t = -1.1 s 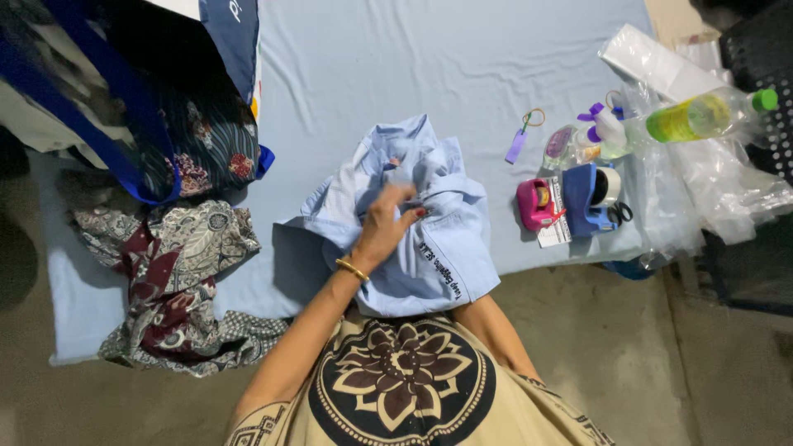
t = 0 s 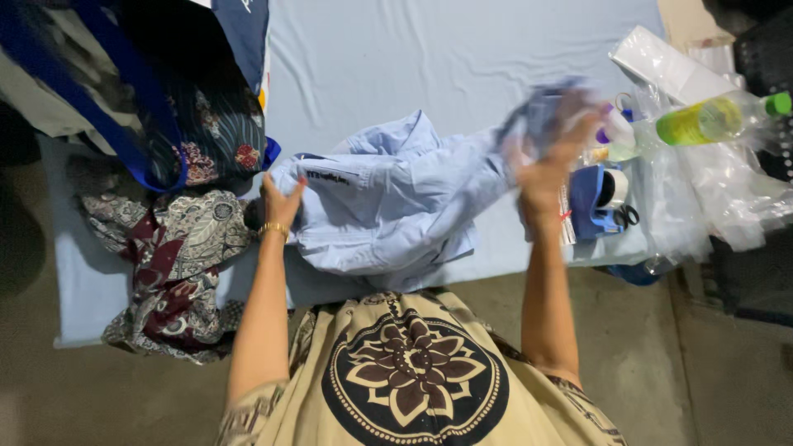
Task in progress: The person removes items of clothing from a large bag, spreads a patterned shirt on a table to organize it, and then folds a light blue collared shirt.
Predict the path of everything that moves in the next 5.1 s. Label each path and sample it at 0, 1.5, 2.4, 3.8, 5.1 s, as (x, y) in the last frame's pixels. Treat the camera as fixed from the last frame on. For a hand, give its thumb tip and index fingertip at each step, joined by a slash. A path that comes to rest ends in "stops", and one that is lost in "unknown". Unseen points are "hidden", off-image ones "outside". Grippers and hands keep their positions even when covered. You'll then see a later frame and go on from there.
light blue collared shirt: (396, 204) (397, 181) (453, 179) (440, 184) (440, 183)
left hand: (304, 182)/(268, 171) (299, 164)/(309, 156) (425, 213)/(408, 183) (393, 184)/(376, 167) (408, 203)/(403, 197)
right hand: (513, 158)/(585, 124) (433, 233)/(422, 230) (425, 208)/(417, 192) (389, 206)/(384, 188) (400, 202)/(401, 181)

